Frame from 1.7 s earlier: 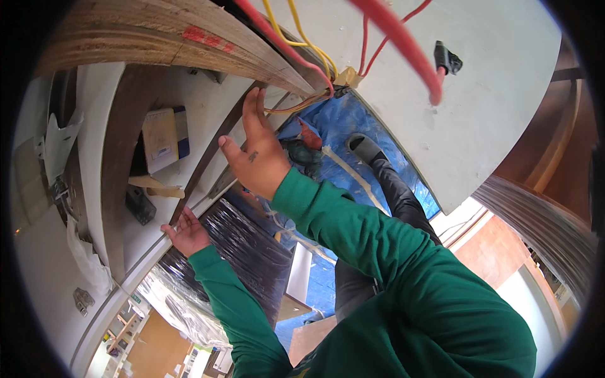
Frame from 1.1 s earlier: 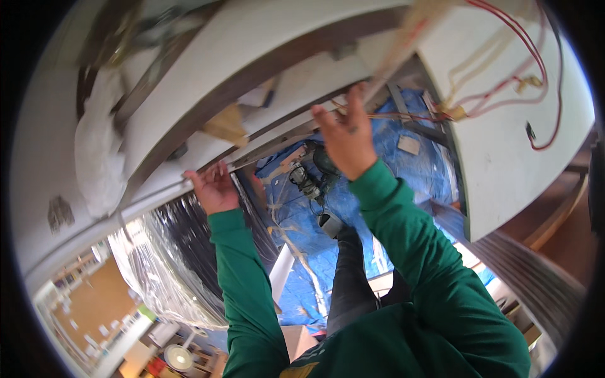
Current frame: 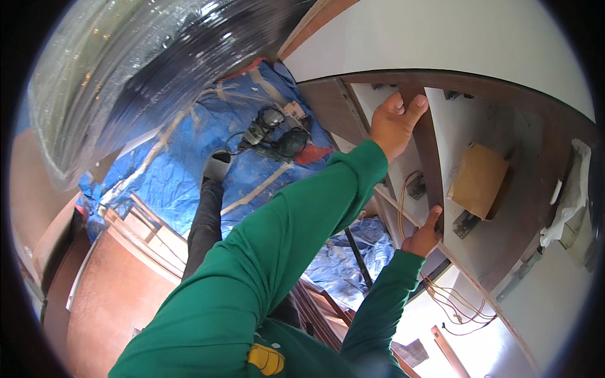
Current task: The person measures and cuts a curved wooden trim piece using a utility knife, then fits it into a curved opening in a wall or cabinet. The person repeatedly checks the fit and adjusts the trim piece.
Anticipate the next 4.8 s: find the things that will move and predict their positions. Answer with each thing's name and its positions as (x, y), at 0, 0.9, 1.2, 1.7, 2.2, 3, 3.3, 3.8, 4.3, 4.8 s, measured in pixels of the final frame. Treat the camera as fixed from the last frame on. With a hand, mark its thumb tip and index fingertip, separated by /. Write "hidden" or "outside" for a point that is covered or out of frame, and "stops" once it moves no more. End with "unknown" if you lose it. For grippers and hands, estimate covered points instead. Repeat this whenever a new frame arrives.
dark brown flexible trim strip: (427, 151) (440, 155) (438, 154) (431, 156) (305, 207) (259, 247) stops
left hand: (424, 96)/(422, 106) (423, 98)/(408, 115) (423, 98)/(410, 116) (412, 105)/(397, 120) (294, 176)/(301, 181) (256, 229)/(257, 234) stops
right hand: (437, 206)/(433, 217) (445, 214)/(438, 226) (445, 213)/(438, 224) (443, 212)/(440, 224) (384, 256)/(380, 254) (420, 89)/(439, 92) (419, 88)/(437, 92) (421, 91)/(438, 94) (424, 95)/(438, 90) (417, 89)/(436, 89)

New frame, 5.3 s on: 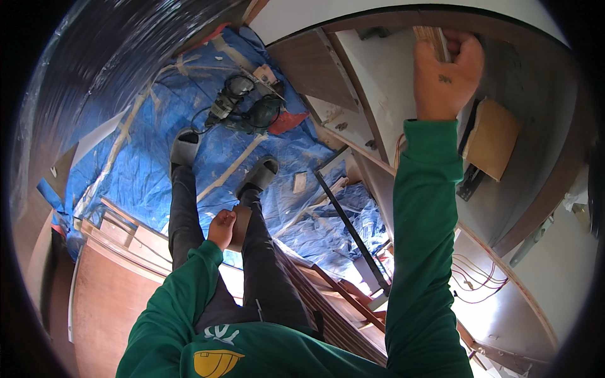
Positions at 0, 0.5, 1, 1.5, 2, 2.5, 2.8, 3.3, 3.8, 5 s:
dark brown flexible trim strip: (240, 227) (241, 228) (241, 228) (240, 228) (238, 231) (236, 231) (239, 214) (187, 206) (104, 229) outside
left hand: (234, 213)/(234, 219) (234, 214)/(233, 222) (234, 213)/(234, 220) (232, 215)/(233, 221) (230, 218)/(232, 224) (230, 218)/(231, 223) (235, 211)/(235, 212) (193, 214)/(200, 212) (132, 268)/(127, 229) outside
right hand: (424, 42)/(442, 35) (424, 36)/(452, 33) (413, 31)/(450, 32) (437, 64)/(455, 54) (372, 62)/(409, 35) (317, 125)/(319, 102) (291, 229)/(291, 214) (328, 214)/(328, 208) (315, 213)/(316, 207) (244, 304)/(245, 299)

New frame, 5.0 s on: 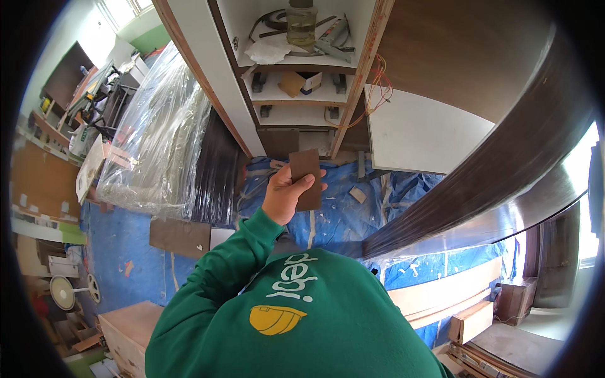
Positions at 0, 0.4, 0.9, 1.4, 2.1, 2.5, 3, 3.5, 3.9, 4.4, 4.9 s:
dark brown flexible trim strip: (305, 175) (302, 189) (136, 277) (123, 323) (159, 360) (143, 360) (135, 369) (123, 356) (106, 337) (104, 346) (97, 348)
left hand: (308, 173)/(312, 158) (308, 196)/(310, 177) (193, 244)/(177, 222) (131, 297)/(117, 280) (135, 318)/(126, 318) (117, 333)/(119, 329) (103, 329)/(103, 338) (102, 336)/(104, 346) (107, 331)/(115, 340) (105, 335)/(116, 341) (80, 340)/(88, 346)
right hand: (367, 279)/(369, 277) (367, 284)/(367, 286) (351, 251)/(355, 254) (268, 255)/(271, 252) (231, 231)/(234, 232) (206, 229)/(207, 231) (113, 295)/(116, 295) (99, 336)/(102, 335) (94, 340)/(100, 340) (91, 352)/(97, 353) (110, 346)/(115, 347)

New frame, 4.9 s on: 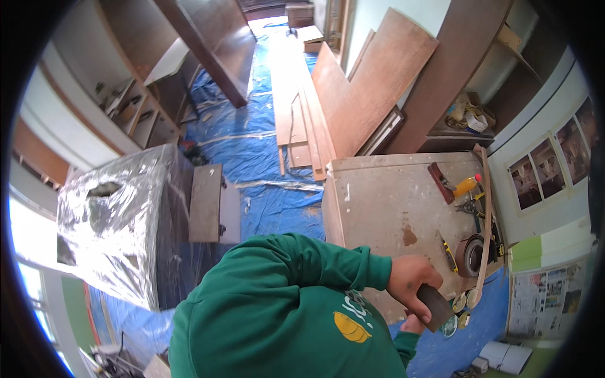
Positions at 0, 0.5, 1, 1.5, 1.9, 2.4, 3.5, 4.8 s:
dark brown flexible trim strip: (435, 307) (435, 320) (419, 305) (419, 312) (386, 326) (407, 295) (418, 243) (381, 249)
long light wooden stick: (488, 222) (488, 222) (488, 222) (488, 222) (488, 222) (488, 222) (496, 234) (440, 222)
left hand: (420, 318)/(421, 290) (406, 331)/(397, 307) (413, 320)/(398, 301) (408, 319)/(394, 307) (362, 314)/(383, 297) (402, 306)/(416, 280) (406, 256)/(413, 241) (410, 254)/(422, 245)
right hand: (427, 307)/(424, 301) (455, 317)/(432, 299) (424, 324)/(425, 315) (426, 326)/(416, 326) (415, 330)/(421, 329) (417, 295)/(420, 287) (476, 287)/(480, 286) (439, 298)/(447, 290)

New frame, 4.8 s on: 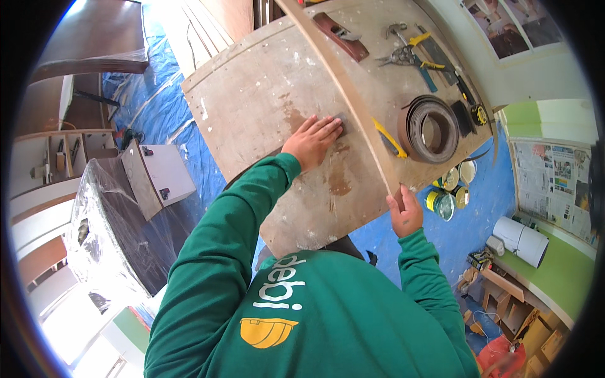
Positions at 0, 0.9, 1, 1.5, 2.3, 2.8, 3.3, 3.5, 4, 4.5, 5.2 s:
dark brown flexible trim strip: (276, 154) (272, 159) (268, 165) (172, 200) (116, 171) (96, 137) (113, 83) (120, 76) (102, 90) (111, 88) (126, 70)
long light wooden stick: (347, 90) (332, 76) (334, 74) (319, 114) (175, 106) (170, 81) (173, 73) (207, 55) (285, 44) (318, 58) (277, 39)
left hand: (323, 145)/(339, 128) (325, 147)/(326, 126) (320, 156)/(320, 133) (214, 164)/(202, 144) (140, 164)/(139, 154) (119, 133)/(120, 129) (132, 80)/(136, 78) (134, 77)/(139, 75) (113, 102)/(115, 99) (119, 110)/(120, 105) (134, 90)/(135, 84)
right hand: (389, 200)/(400, 185) (384, 183)/(395, 170) (382, 185)/(393, 172) (328, 230)/(337, 224) (177, 153)/(185, 154) (170, 93)/(177, 98) (168, 92)/(173, 94) (195, 72)/(201, 76) (271, 54)/(283, 57) (311, 72)/(317, 74) (282, 47)/(291, 48)

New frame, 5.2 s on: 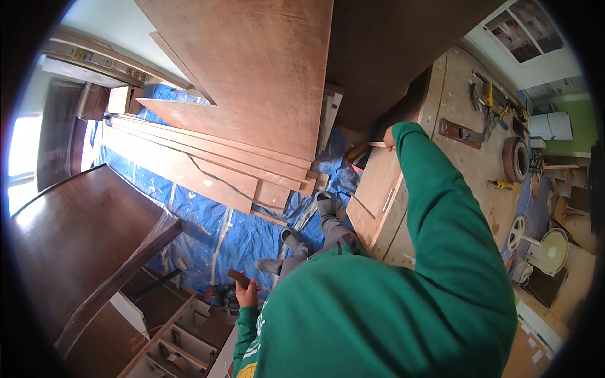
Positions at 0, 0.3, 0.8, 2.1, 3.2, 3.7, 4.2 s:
dark brown flexible trim strip: (238, 278) (234, 263) (235, 251) (454, 227) (419, 217) stops
long light wooden stick: (376, 145) (379, 145) (428, 202) (482, 159) (493, 155) stops
left hand: (251, 280)/(241, 272) (247, 261)/(239, 253) (279, 219)/(276, 211) (438, 267)/(449, 250) (334, 195)/(332, 197) (351, 169)/(349, 162) (349, 168)/(350, 162)
right hand: (390, 152)/(391, 146) (398, 168)/(402, 162) (457, 290)/(468, 271) (476, 243)/(487, 234) (402, 165)/(405, 143) (402, 168)/(410, 155) (404, 178)/(412, 165)

